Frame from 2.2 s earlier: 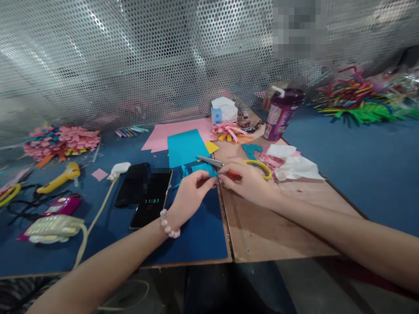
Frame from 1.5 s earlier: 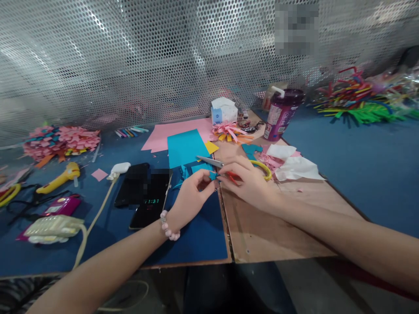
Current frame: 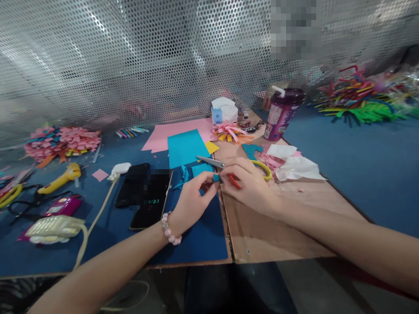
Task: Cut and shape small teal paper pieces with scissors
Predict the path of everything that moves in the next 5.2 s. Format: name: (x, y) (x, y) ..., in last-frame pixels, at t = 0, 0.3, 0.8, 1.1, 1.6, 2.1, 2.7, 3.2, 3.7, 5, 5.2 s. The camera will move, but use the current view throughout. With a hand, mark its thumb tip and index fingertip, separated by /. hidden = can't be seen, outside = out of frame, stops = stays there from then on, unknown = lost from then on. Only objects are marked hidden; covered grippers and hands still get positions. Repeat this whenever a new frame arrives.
left hand: (218, 184)/(221, 183) (216, 182)/(221, 179) (218, 178)/(216, 189) (219, 176)/(225, 185) (219, 177)/(219, 186) (221, 182)/(225, 193) (219, 181)/(221, 194) (217, 180)/(218, 195) (216, 182)/(218, 197) (220, 182)/(221, 193) (219, 181)/(222, 192)
right hand: (224, 178)/(222, 179) (224, 177)/(218, 176) (229, 172)/(227, 178) (223, 182)/(221, 185) (228, 168)/(217, 165) (219, 177)/(218, 182) (222, 179)/(220, 184) (222, 179)/(220, 182) (221, 180)/(220, 184) (222, 175)/(219, 181) (219, 178)/(217, 179)

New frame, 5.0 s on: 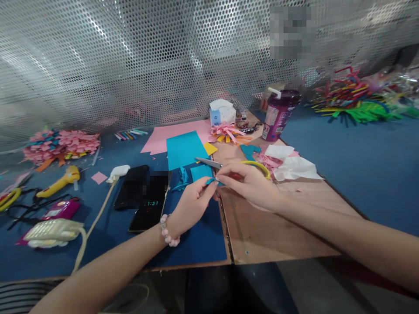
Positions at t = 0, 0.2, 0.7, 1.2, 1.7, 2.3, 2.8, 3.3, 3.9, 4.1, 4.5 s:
left hand: (218, 183)/(220, 194) (217, 182)/(221, 193) (219, 184)/(219, 198) (219, 185)/(220, 201) (214, 181)/(216, 199) (210, 178)/(217, 186) (218, 180)/(226, 181) (217, 180)/(216, 179) (217, 181)/(213, 175) stops
right hand: (220, 176)/(218, 182) (217, 179)/(216, 180) (220, 178)/(218, 183) (222, 179)/(220, 184) (222, 181)/(218, 184) (217, 190)/(211, 178) (225, 175)/(215, 179) (218, 175)/(221, 182) (219, 178)/(218, 183) stops

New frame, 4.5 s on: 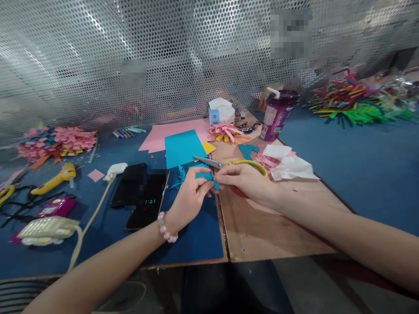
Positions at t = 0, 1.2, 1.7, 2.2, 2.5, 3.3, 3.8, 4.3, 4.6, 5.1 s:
small folded teal paper piece: (211, 179) (213, 179) (212, 180) (212, 180) (212, 179) (212, 177) (199, 183) (186, 189) (178, 193) (178, 193)
left hand: (214, 180)/(211, 173) (217, 181)/(212, 169) (213, 179)/(208, 167) (214, 179)/(211, 167) (210, 179)/(217, 172) (211, 176)/(210, 175) (198, 169)/(198, 175) (183, 201)/(182, 191) (202, 216)/(202, 195) (207, 208)/(204, 187)
right hand: (214, 179)/(216, 182) (214, 175)/(216, 182) (214, 176)/(215, 182) (215, 178)/(217, 185) (216, 176)/(220, 183) (214, 181)/(211, 180) (217, 177)/(214, 178) (190, 188)/(191, 187) (201, 176)/(198, 170) (205, 184)/(199, 180)

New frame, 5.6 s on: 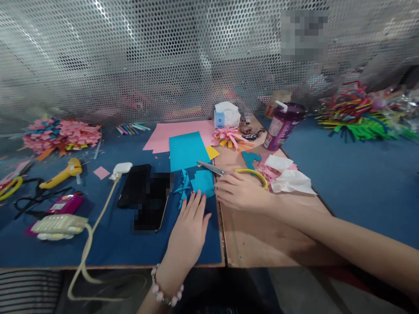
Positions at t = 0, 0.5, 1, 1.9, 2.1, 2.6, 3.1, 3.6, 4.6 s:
small teal paper square: (205, 183) (206, 186) (213, 220) (209, 212) (207, 212) (210, 214) (212, 215) (215, 216) (220, 221)
left hand: (209, 216)/(208, 197) (210, 217)/(204, 190) (212, 218)/(212, 221) (201, 213)/(203, 202) (200, 214)/(203, 204) (211, 217)/(207, 211) (210, 219)/(208, 215) (204, 216)/(203, 214) (205, 216)/(205, 218)
right hand: (220, 198)/(217, 194) (220, 190)/(218, 193) (218, 203)/(215, 199) (218, 215)/(215, 216) (216, 216)/(214, 219) (217, 214)/(216, 217) (213, 211)/(215, 214) (215, 210)/(217, 215) (215, 213)/(218, 218)

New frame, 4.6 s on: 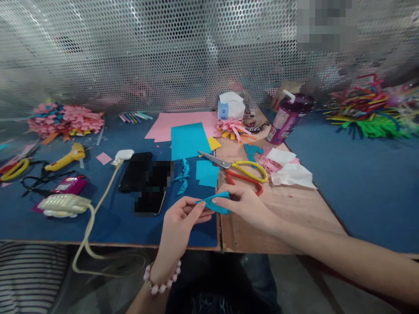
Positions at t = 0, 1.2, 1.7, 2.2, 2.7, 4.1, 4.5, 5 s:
small teal paper square: (217, 203) (217, 204) (216, 205) (218, 204) (222, 205) (213, 193) stops
left hand: (203, 202)/(203, 205) (202, 202)/(202, 206) (200, 200)/(202, 208) (203, 202)/(204, 205) (210, 207)/(207, 214) (200, 203)/(201, 205) stops
right hand: (213, 199)/(216, 204) (214, 201)/(216, 206) (214, 201)/(217, 205) (214, 201)/(217, 205) (216, 202)/(220, 205) (201, 218)/(198, 217) (203, 218)/(205, 220) (204, 213)/(205, 215)

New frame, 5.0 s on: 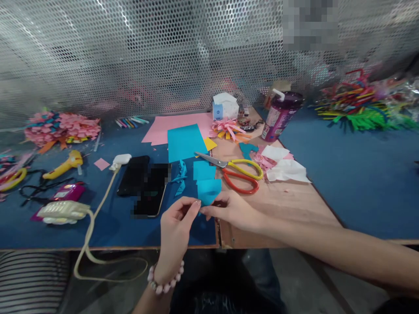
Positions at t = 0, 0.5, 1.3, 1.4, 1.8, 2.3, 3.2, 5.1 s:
small teal paper square: (208, 192) (207, 191) (203, 192) (203, 192) (204, 193) (205, 194) (201, 199) (192, 196)
scissors with yellow and red handles: (225, 165) (225, 165) (225, 165) (225, 165) (225, 165) (225, 165) (225, 165) (242, 166)
left hand: (199, 202)/(199, 204) (198, 201)/(198, 203) (197, 201)/(198, 203) (197, 201)/(197, 202) (199, 201)/(198, 203) (191, 199)/(190, 201) (200, 202)/(199, 200) (194, 200)/(189, 196)
right hand: (201, 212)/(202, 213) (203, 204)/(204, 209) (208, 195)/(208, 201) (207, 195)/(208, 200) (210, 191)/(213, 197) (209, 202)/(216, 206) (232, 175)/(239, 169) (248, 182)/(244, 179)

